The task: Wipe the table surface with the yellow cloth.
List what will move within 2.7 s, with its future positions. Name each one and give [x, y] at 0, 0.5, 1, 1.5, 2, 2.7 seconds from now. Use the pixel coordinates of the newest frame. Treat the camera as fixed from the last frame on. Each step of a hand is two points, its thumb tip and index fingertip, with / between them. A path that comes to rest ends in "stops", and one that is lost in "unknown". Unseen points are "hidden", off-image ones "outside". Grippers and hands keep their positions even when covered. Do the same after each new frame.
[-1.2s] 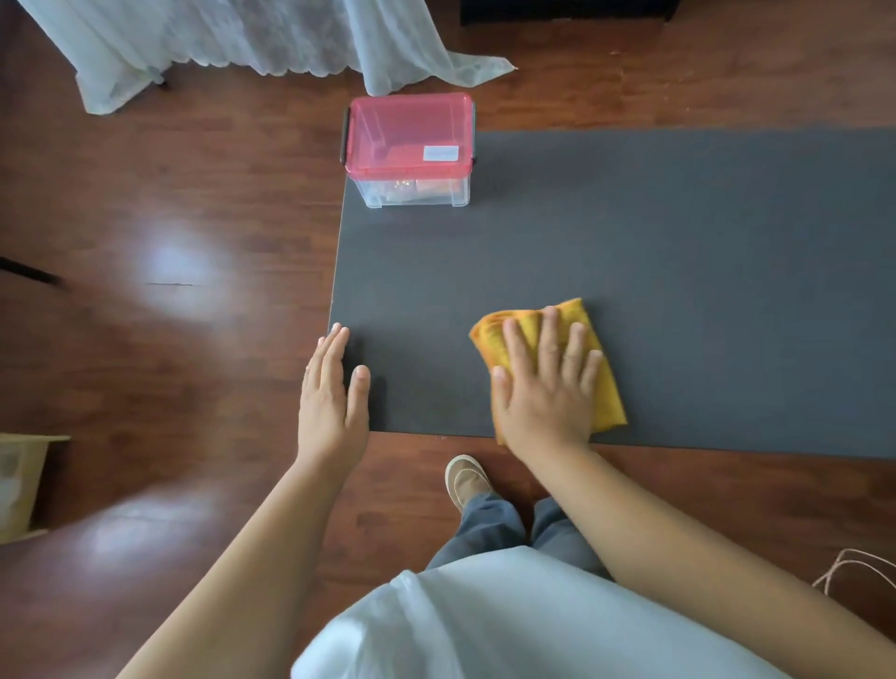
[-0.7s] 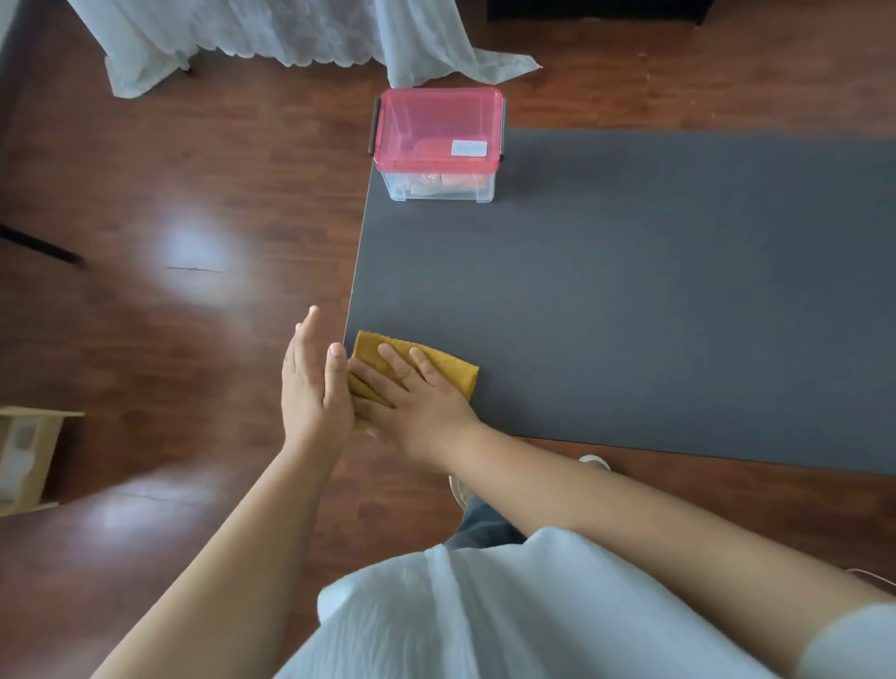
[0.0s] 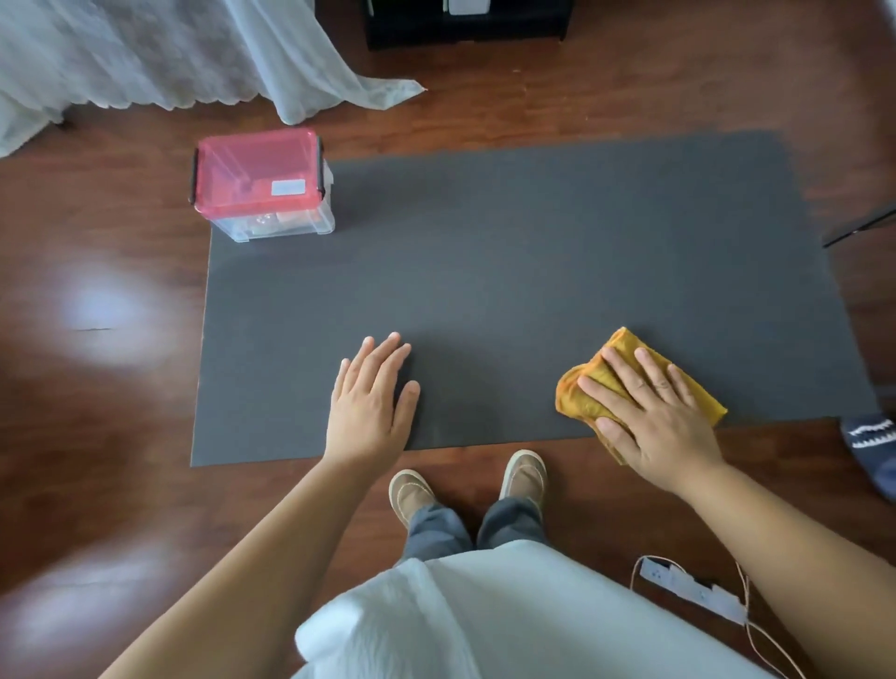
yellow cloth: [637, 392] [756, 363] [784, 342] [805, 331] [764, 205] [770, 208]
left hand: [408, 380]/[403, 349] [569, 382]/[558, 353] [584, 381]/[567, 342] [592, 369]/[570, 336] [599, 343]/[582, 324] [606, 344]/[581, 329]
right hand: [601, 416]/[587, 375] [702, 369]/[708, 319] [737, 328]/[760, 291] [763, 317]/[779, 280] [735, 195]/[749, 163] [763, 201]/[775, 174]

